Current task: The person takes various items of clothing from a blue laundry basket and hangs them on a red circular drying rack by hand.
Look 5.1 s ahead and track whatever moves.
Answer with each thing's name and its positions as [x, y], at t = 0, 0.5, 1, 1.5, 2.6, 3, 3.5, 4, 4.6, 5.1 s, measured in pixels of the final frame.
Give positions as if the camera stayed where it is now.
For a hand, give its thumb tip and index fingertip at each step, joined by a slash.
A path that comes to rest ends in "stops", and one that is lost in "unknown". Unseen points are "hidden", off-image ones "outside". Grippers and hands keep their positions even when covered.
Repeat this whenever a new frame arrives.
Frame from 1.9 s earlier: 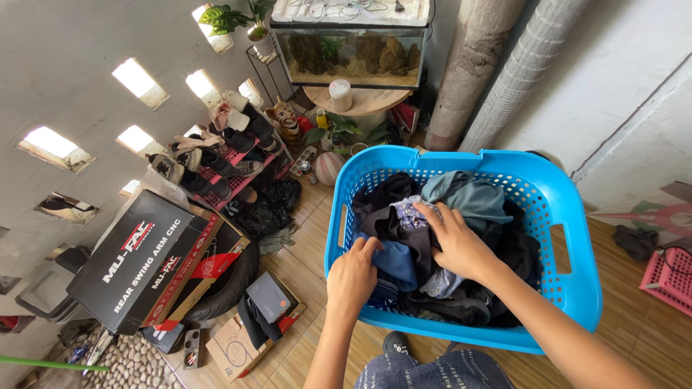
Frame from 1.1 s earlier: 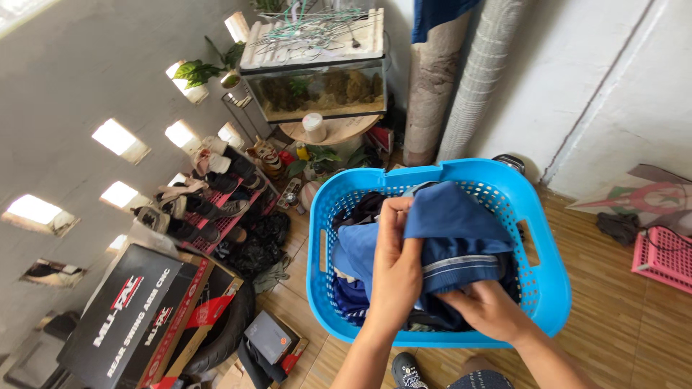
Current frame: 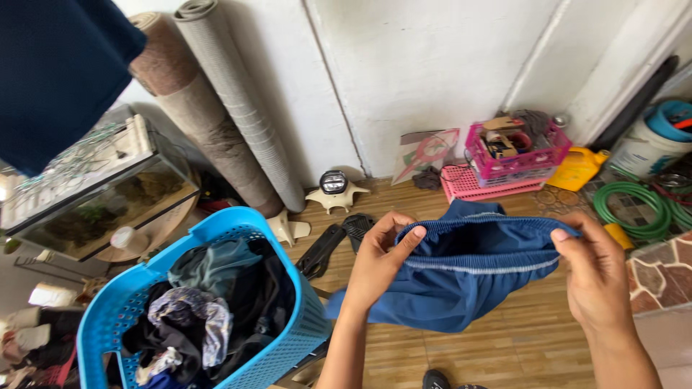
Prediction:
blue shorts: [465, 270] [471, 289] [458, 210] [438, 183] outside outside outside outside outside outside
left hand: [424, 230]/[420, 232] [498, 226]/[486, 221] [506, 271]/[486, 242] [363, 191]/[366, 214] outside outside outside outside outside outside
right hand: [557, 234]/[553, 233] [494, 241]/[478, 237] [446, 186]/[429, 185] [438, 148]/[424, 151] outside outside outside outside outside outside

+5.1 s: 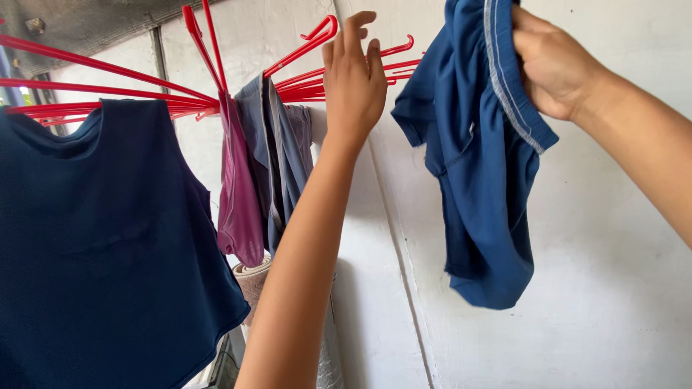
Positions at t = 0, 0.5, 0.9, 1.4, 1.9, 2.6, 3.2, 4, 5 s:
blue shorts: [479, 151] [510, 151] [512, 146] [503, 152] [494, 161] [428, 188] [435, 212] [331, 187] [343, 202]
left hand: [373, 42]/[369, 18] [402, 61]/[405, 63] [404, 62]/[410, 55] [417, 43]/[420, 75] [399, 49]/[390, 56] [283, 80]/[282, 68] [385, 93]/[378, 103] [317, 76]/[318, 54] [317, 91]/[314, 81]
right hand: [496, 24]/[466, 17] [530, 13]/[507, 44] [493, 14]/[477, 45] [482, 27]/[467, 56] [488, 50]/[475, 76] [428, 118]/[422, 139] [404, 159]/[406, 181] [403, 68]/[426, 97] [373, 84]/[390, 112]

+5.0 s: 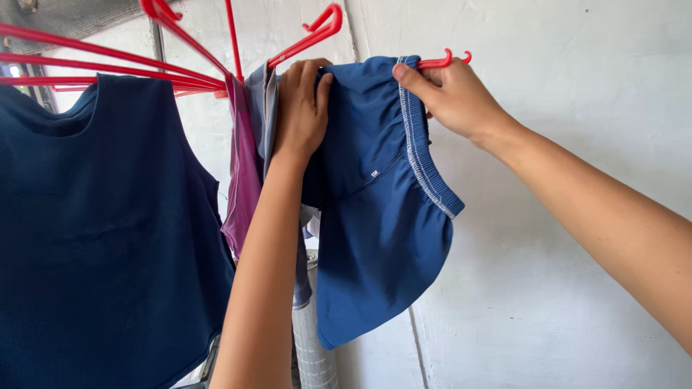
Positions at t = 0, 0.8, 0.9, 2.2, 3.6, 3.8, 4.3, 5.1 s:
blue shorts: [373, 194] [383, 191] [383, 191] [368, 188] [377, 277] stops
left hand: [330, 80]/[327, 70] [282, 114]/[268, 99] [279, 112]/[264, 85] [333, 212]/[308, 203] outside outside outside outside
right hand: [395, 73]/[409, 104] [425, 68]/[438, 102] [422, 69]/[439, 103] [422, 210]/[426, 175] outside outside outside outside

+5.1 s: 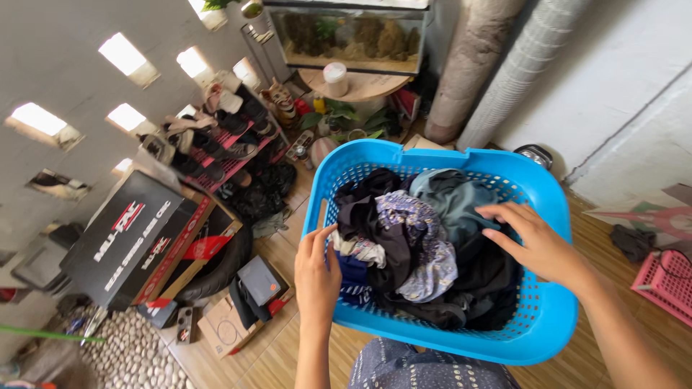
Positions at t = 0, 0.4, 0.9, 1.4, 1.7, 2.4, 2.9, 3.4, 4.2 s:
light grey shorts with patterned waistband: hidden hidden hidden [372, 251] [372, 251] [377, 231] [470, 203] [483, 198] outside
cream white garment: [360, 250] [340, 246] [376, 231] [512, 228] [468, 266] [481, 274] stops
purple patterned garment: [424, 240] [401, 232] [407, 270] stops
left hand: [329, 244]/[330, 225] [314, 239]/[316, 225] [315, 240]/[317, 225] [331, 240]/[334, 231] [334, 239]/[337, 230] [336, 236]/[340, 231] [399, 221]/[392, 207] [343, 100]/[357, 93] [550, 94]/[565, 94]
right hand: [484, 235]/[478, 216] [359, 271]/[337, 242] [393, 225]/[400, 220] [546, 207]/[537, 202] [431, 264]/[438, 256] [391, 220]/[398, 203] [546, 156]/[553, 152] [612, 212]/[608, 202] outside

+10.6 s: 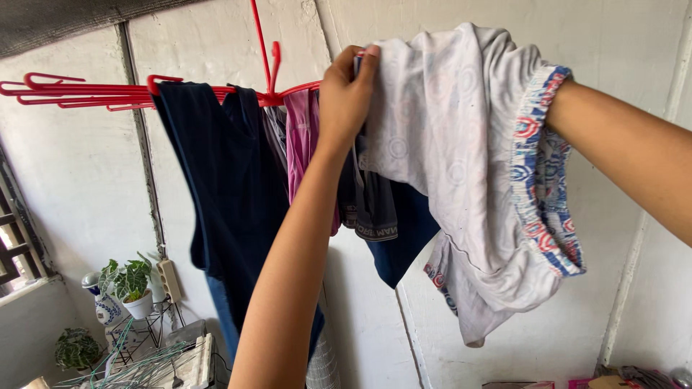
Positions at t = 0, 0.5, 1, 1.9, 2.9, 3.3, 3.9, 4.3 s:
light grey shorts with patterned waistband: [476, 178] [439, 173] [372, 165] [360, 180] [343, 202] [348, 216] [354, 225] [354, 209]
red circular drying rack: hidden hidden [250, 89] [250, 94] [255, 98] [251, 101] [245, 105] [245, 106]
left hand: [377, 47]/[379, 67] [356, 52]/[362, 58] [287, 86]/[277, 78] [324, 96]/[292, 74] [360, 78]/[354, 108] [382, 83]/[373, 88] [399, 119]/[377, 110] [339, 84]/[330, 83]

